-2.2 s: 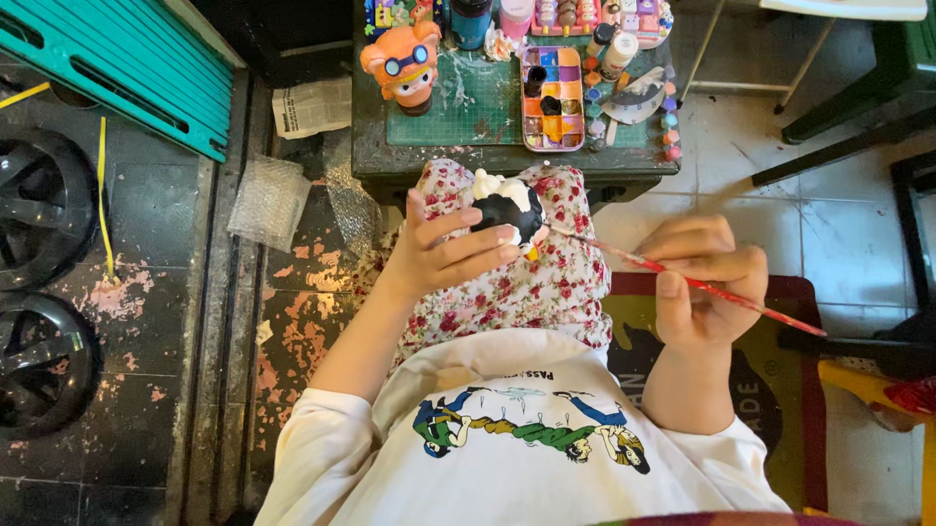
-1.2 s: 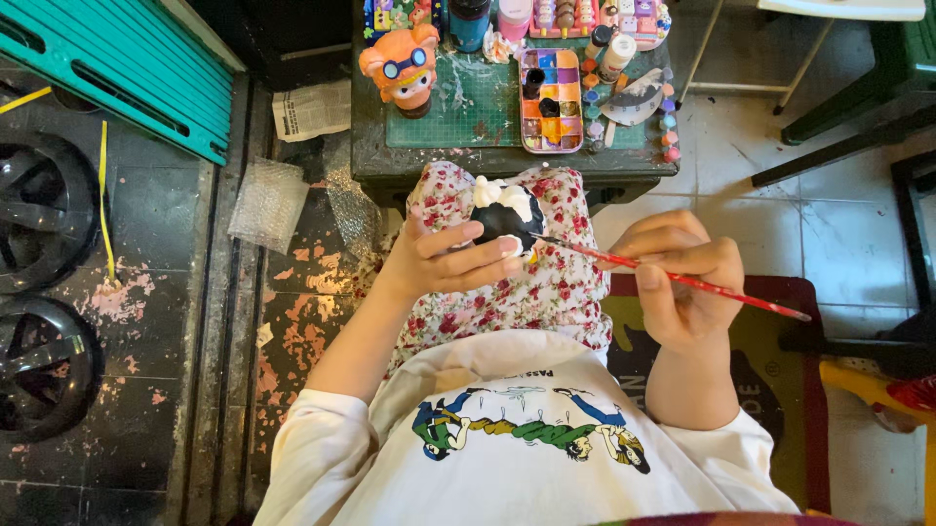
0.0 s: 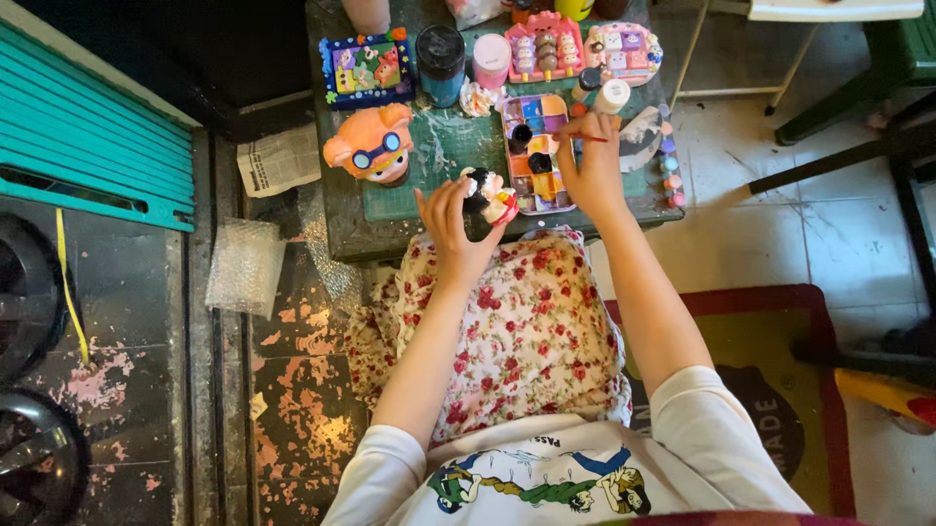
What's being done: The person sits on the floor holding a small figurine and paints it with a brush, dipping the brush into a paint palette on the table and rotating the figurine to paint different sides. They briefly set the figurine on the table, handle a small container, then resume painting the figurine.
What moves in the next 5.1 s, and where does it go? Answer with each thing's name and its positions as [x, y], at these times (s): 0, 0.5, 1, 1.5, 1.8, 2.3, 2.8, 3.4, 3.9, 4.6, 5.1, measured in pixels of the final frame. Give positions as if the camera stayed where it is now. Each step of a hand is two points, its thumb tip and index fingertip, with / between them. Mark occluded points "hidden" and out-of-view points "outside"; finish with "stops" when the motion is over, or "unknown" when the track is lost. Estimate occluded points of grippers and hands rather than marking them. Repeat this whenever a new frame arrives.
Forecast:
black-haired girl figurine: [487, 196] [484, 198] [495, 275] [493, 373] [494, 386] [500, 406] [500, 417] [494, 410] [489, 409] [485, 420] [486, 424]
red paintbrush: [573, 134] [579, 131] [672, 432] outside [656, 502] [727, 494] outside outside outside outside outside
left hand: [506, 219]/[467, 184] [507, 218]/[463, 183] [511, 309]/[471, 272] [516, 395]/[467, 382] [521, 408]/[466, 396] [509, 428]/[471, 443] [511, 442]/[474, 459] [502, 430]/[475, 456] [504, 436]/[509, 482] [500, 448]/[513, 503] [507, 457]/[515, 505]
right hand: [566, 140]/[568, 136] [573, 127]/[575, 129] [650, 425]/[666, 400] outside/[625, 521] [661, 513]/[675, 490] [758, 512]/[754, 491] outside outside outside outside outside

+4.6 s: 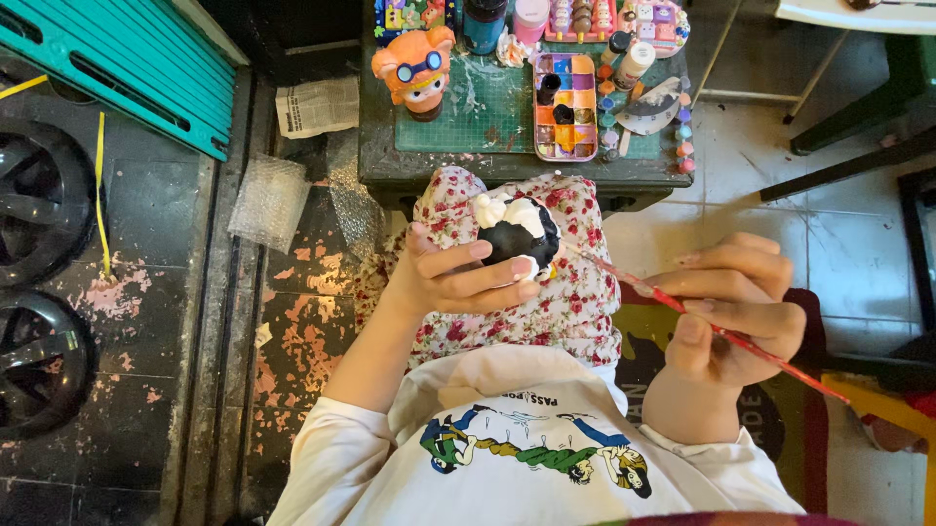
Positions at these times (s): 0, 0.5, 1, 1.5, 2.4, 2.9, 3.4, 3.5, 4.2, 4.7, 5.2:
black-haired girl figurine: [518, 237] [518, 239] [520, 248] [519, 259] [519, 271] [520, 273] [522, 263] [523, 256] [524, 257] [518, 293] [509, 299]
red paintbrush: [699, 320] [704, 323] [744, 323] [745, 304] [733, 315] [747, 316] [767, 312] [768, 303] [696, 324] [727, 316] [727, 298]
left hand: [523, 274]/[535, 291] [528, 281]/[535, 293] [516, 282]/[521, 301] [509, 299]/[522, 320] [504, 291]/[524, 329] [510, 313]/[526, 334] [505, 309]/[532, 320] [509, 303]/[532, 312] [519, 295]/[506, 248] [497, 335]/[504, 241] [475, 359]/[513, 233]
right hand: [680, 319]/[688, 307] [687, 326]/[714, 303] [747, 329]/[779, 313] [744, 306]/[768, 289] [715, 310]/[747, 297] [737, 317]/[764, 300] [775, 316]/[801, 305] [785, 315]/[808, 304] [711, 333]/[723, 319] [723, 319]/[741, 301] [708, 297]/[719, 282]

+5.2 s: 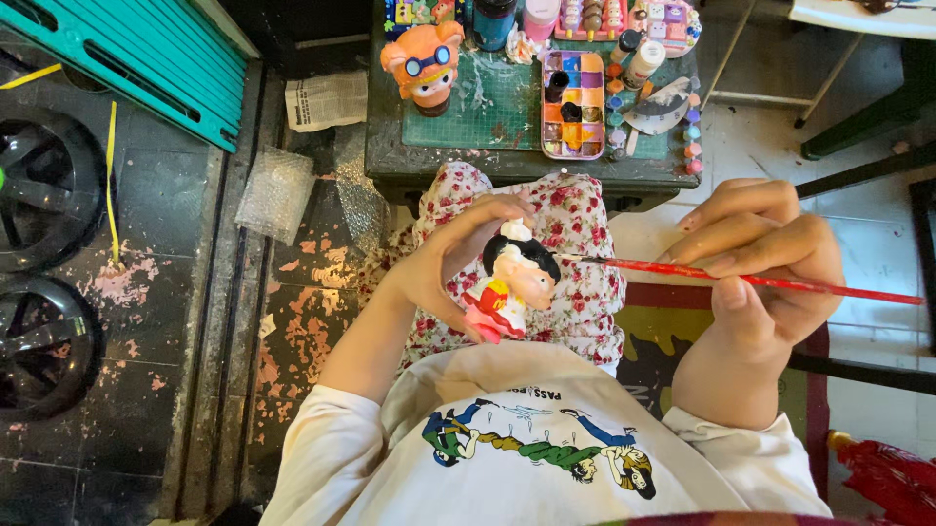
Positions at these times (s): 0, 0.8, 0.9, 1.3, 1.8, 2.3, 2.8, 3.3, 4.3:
red paintbrush: [737, 278] [717, 292] [718, 288] [731, 293] stops
right hand: [717, 277]/[729, 262] [688, 285]/[703, 275] [688, 282]/[706, 271] [698, 284]/[715, 273] [694, 288]/[714, 281] [692, 292]/[711, 277] [684, 288]/[704, 277] [690, 286]/[710, 274] [693, 287]/[714, 275]

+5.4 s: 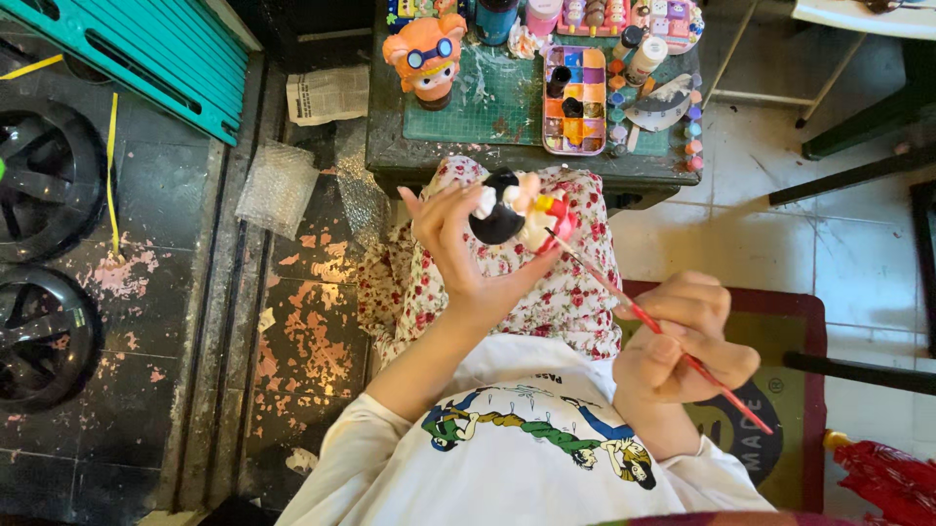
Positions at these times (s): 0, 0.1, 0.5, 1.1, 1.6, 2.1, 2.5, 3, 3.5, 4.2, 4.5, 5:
black-haired girl figurine: [519, 209] [520, 208] [528, 210] [524, 211] [526, 212] [524, 211] [524, 212] [523, 216] [522, 217] [524, 221] stops
red paintbrush: [658, 330] [643, 326] [619, 322] [613, 322] [616, 324] [618, 320] [619, 323] [620, 328] [622, 333] [615, 334] [611, 341] [613, 347]
left hand: [560, 243]/[479, 195] [560, 242]/[473, 196] [572, 242]/[476, 202] [569, 239]/[474, 206] [570, 241]/[472, 210] [568, 241]/[473, 208] [569, 247]/[470, 209] [567, 246]/[470, 214] [565, 242]/[470, 217] [566, 247]/[475, 222] [558, 248]/[471, 228] [553, 251]/[479, 237]
right hand: [668, 336]/[692, 324] [654, 331]/[669, 325] [610, 321]/[641, 318] [608, 323]/[639, 319] [610, 327]/[641, 321] [615, 321]/[643, 318] [618, 319]/[645, 319] [616, 325]/[645, 327] [620, 335]/[650, 333] [612, 334]/[641, 334] [606, 340]/[637, 337] [602, 342]/[635, 342]

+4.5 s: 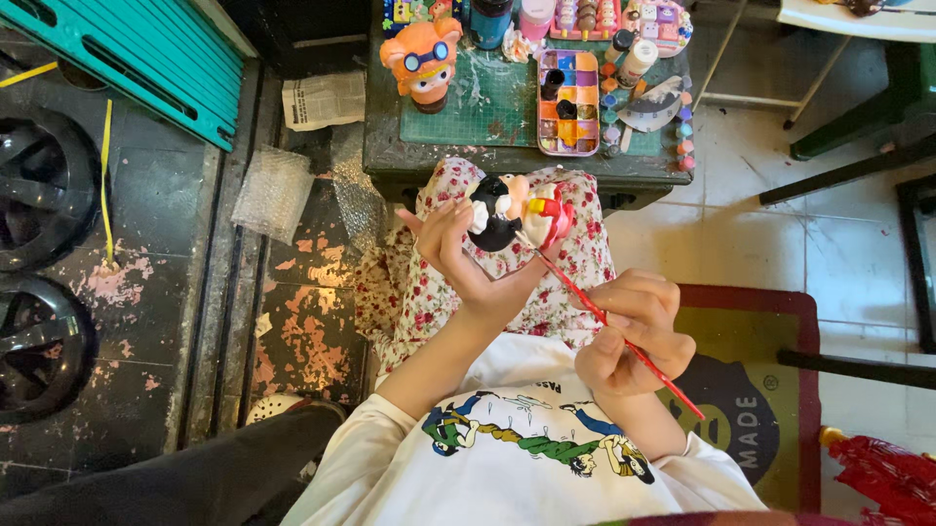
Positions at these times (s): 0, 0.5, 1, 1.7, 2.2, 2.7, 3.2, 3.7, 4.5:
red paintbrush: [608, 324] [610, 330] [608, 332] [611, 333] [607, 341] [602, 339] [609, 339] [617, 338] [619, 341]
left hand: [554, 237]/[466, 215] [549, 240]/[475, 225] [546, 238]/[475, 227] [544, 234]/[479, 230] [547, 240]/[482, 238] [544, 240]/[484, 240] [536, 242]/[482, 239] stops
right hand: [603, 324]/[634, 320] [599, 326]/[631, 325] [596, 331]/[629, 327] [602, 330]/[636, 329] [595, 336]/[632, 336] [592, 333]/[625, 333] [600, 337]/[637, 336] [607, 334]/[641, 333] [613, 344]/[636, 335]

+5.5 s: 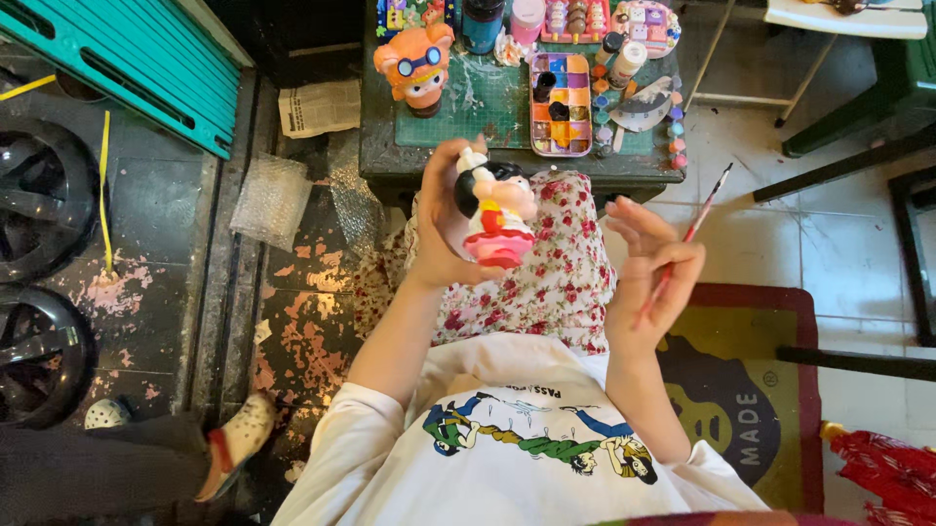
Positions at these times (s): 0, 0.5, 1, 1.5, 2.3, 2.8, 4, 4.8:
black-haired girl figurine: [496, 209] [488, 226] [465, 238] [480, 239] [534, 158] [547, 121] [517, 143] [514, 143]
red paintbrush: [683, 245] [604, 235] [585, 241] [581, 228] [645, 145] [627, 102] [630, 166] [622, 166]
left hand: [498, 272]/[463, 144] [454, 211]/[457, 153] [426, 191]/[440, 166] [443, 199]/[450, 169] [523, 211]/[509, 112] [539, 164]/[526, 91] [489, 139]/[522, 123] [487, 138]/[522, 125]
right hand: [642, 247]/[655, 258] [499, 298]/[573, 248] [460, 303]/[549, 255] [473, 307]/[548, 257] [528, 197]/[608, 163] [542, 148]/[602, 121] [610, 159]/[620, 154] [599, 156]/[619, 151]

